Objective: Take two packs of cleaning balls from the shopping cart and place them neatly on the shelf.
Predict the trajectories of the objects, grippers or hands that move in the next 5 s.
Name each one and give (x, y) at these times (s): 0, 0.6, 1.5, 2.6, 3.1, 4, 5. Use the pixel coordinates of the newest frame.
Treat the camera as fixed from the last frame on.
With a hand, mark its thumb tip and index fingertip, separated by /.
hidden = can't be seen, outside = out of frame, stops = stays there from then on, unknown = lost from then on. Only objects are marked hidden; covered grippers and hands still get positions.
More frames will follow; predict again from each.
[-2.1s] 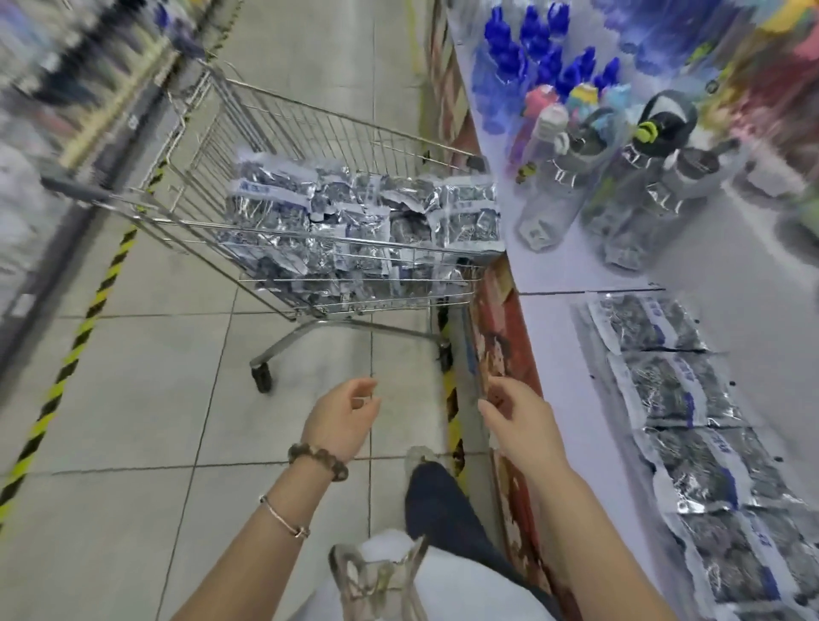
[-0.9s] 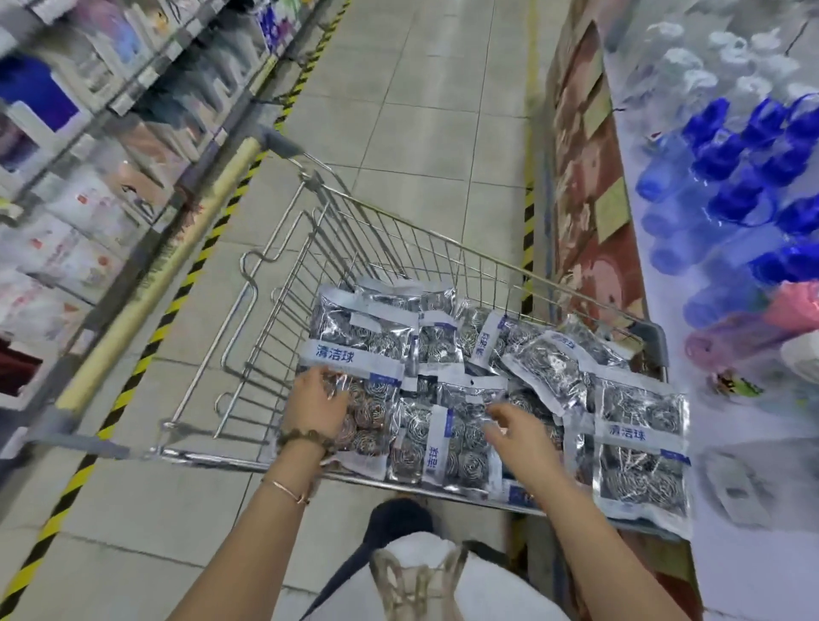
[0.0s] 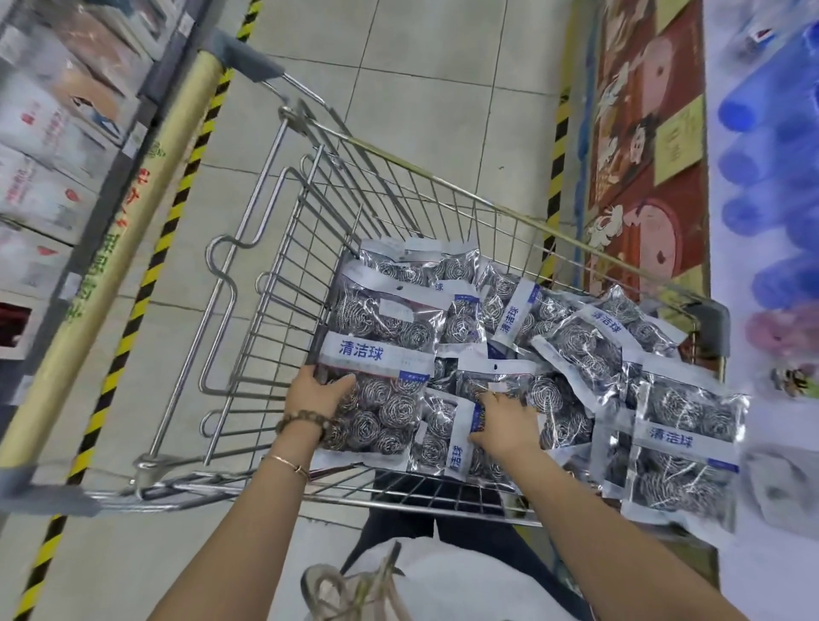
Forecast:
large pack of steel cleaning balls: (380, 365) (399, 354) (476, 378) outside outside outside outside
small pack of steel cleaning balls: (457, 438) (499, 434) (605, 456) outside outside outside outside
left hand: (356, 377)/(326, 373) (375, 370)/(356, 364) (441, 357)/(445, 344) outside outside outside outside
right hand: (468, 431)/(484, 399) (507, 435)/(525, 409) (634, 496)/(633, 496) outside outside outside outside

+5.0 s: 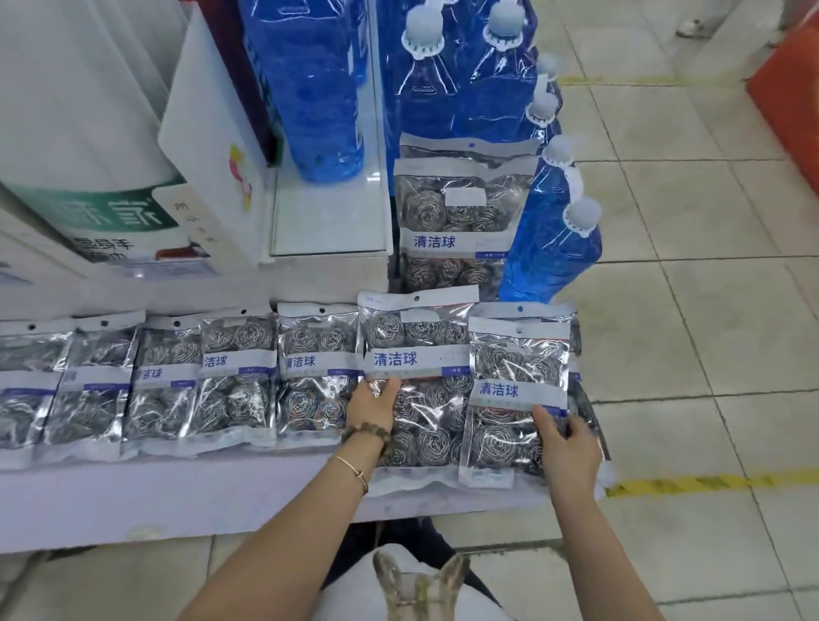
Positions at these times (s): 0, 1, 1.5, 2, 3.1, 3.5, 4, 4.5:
small pack of steel cleaning balls: (517, 399) (315, 375) (318, 373) (324, 367) stops
left hand: (397, 374)/(366, 378) (306, 380)/(277, 364) (357, 396)/(327, 343) (363, 387)/(337, 339) outside/(43, 615) outside outside outside
right hand: (536, 405)/(559, 439) (383, 390)/(407, 357) (382, 404)/(417, 357) (381, 398)/(417, 356) (164, 500)/(155, 475) outside outside outside

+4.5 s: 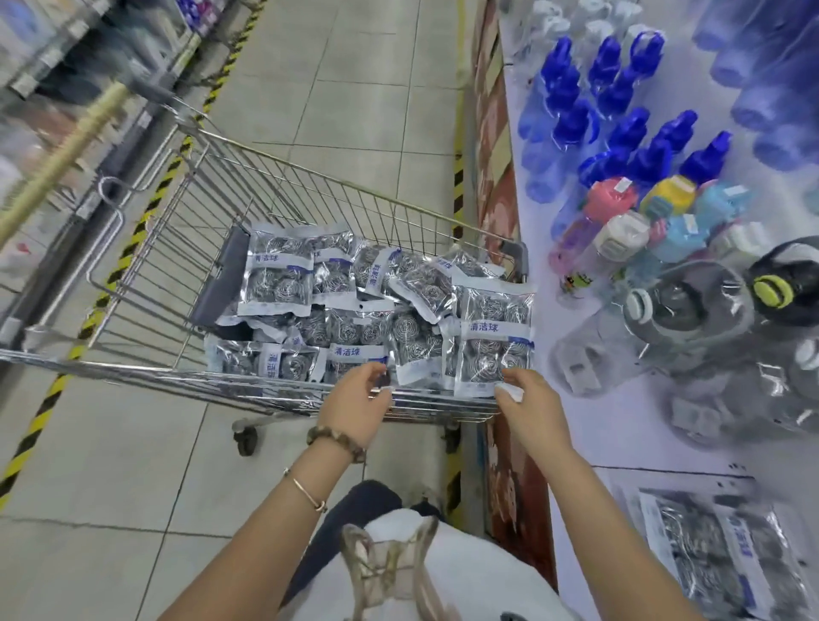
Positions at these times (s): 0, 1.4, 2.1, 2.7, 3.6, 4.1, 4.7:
small pack of steel cleaning balls: (358, 346) (361, 327) (418, 286) (509, 418) outside outside outside
small pack of steel cleaning balls: (495, 335) (487, 330) (501, 328) (591, 521) outside outside outside
left hand: (388, 384)/(387, 366) (357, 323)/(344, 325) (421, 243)/(411, 227) (545, 375)/(540, 338) outside outside outside
right hand: (497, 388)/(500, 370) (485, 342)/(510, 341) (503, 341)/(526, 330) (588, 541)/(622, 549) outside outside outside

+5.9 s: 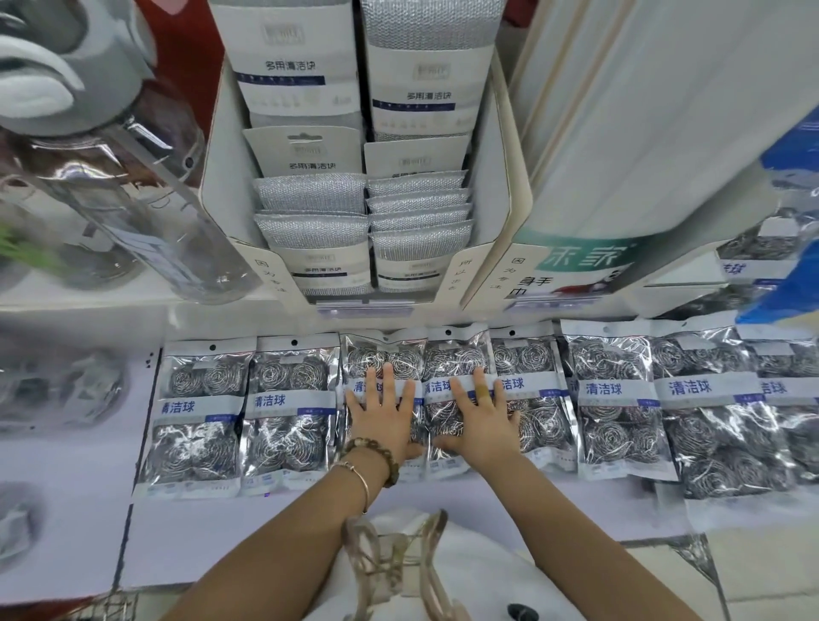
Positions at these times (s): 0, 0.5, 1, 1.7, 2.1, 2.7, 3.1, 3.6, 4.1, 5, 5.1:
left hand: (428, 444)/(408, 373) (416, 445)/(395, 391) (289, 531)/(262, 507) outside outside outside outside outside outside outside outside
right hand: (434, 435)/(453, 374) (443, 424)/(458, 369) (353, 464)/(341, 414) outside outside outside outside outside outside outside outside

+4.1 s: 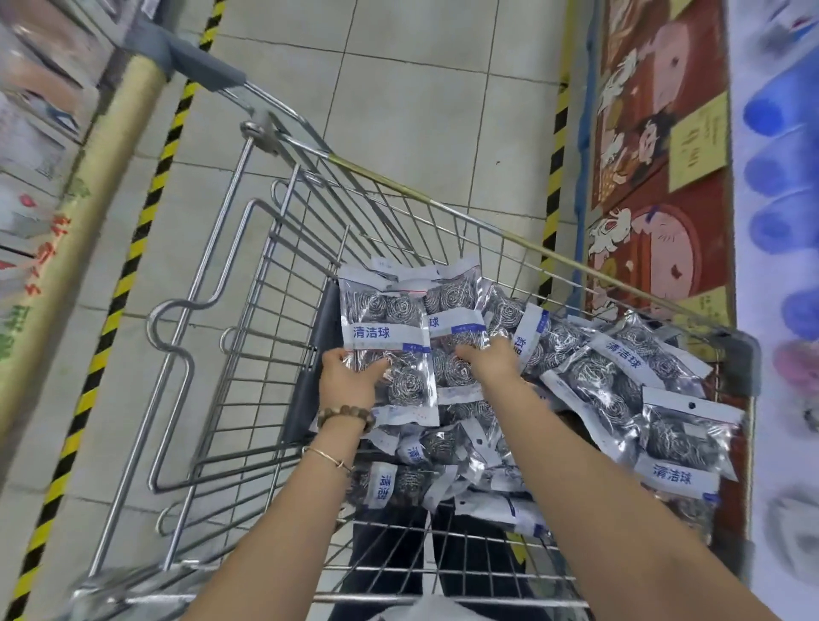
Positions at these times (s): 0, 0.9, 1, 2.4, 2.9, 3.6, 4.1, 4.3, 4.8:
small pack of steel cleaning balls: (388, 348) (515, 395) (552, 420) outside outside outside stops
small pack of steel cleaning balls: (457, 333) (637, 474) (676, 521) outside outside outside outside stops
left hand: (388, 358)/(349, 351) (499, 414)/(474, 369) (541, 440)/(519, 392) outside outside outside outside outside outside
right hand: (457, 345)/(490, 339) (655, 523)/(695, 519) (695, 571)/(721, 569) outside outside outside outside outside outside

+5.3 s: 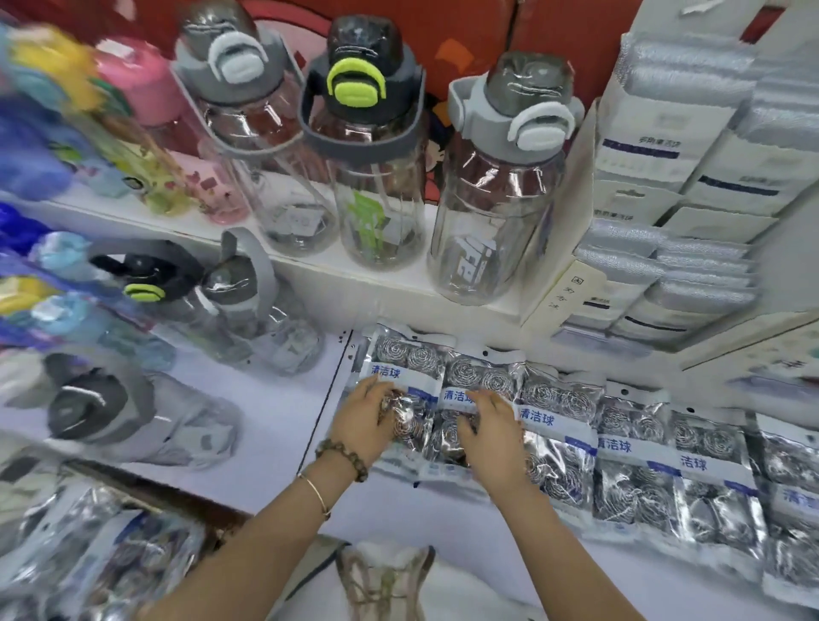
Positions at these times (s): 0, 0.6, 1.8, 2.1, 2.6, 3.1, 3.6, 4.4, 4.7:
small pack of steel cleaning balls: (117, 559) (117, 559) (117, 559) (115, 554) (132, 553) (93, 562) (123, 566) (476, 620) outside
left hand: (391, 409)/(397, 382) (249, 543)/(232, 516) outside outside outside outside outside outside outside
right hand: (461, 418)/(466, 391) (319, 476)/(305, 455) (81, 607)/(88, 578) (106, 583)/(122, 549) (88, 602)/(147, 530) (44, 606)/(90, 565) (66, 616)/(123, 563) outside outside

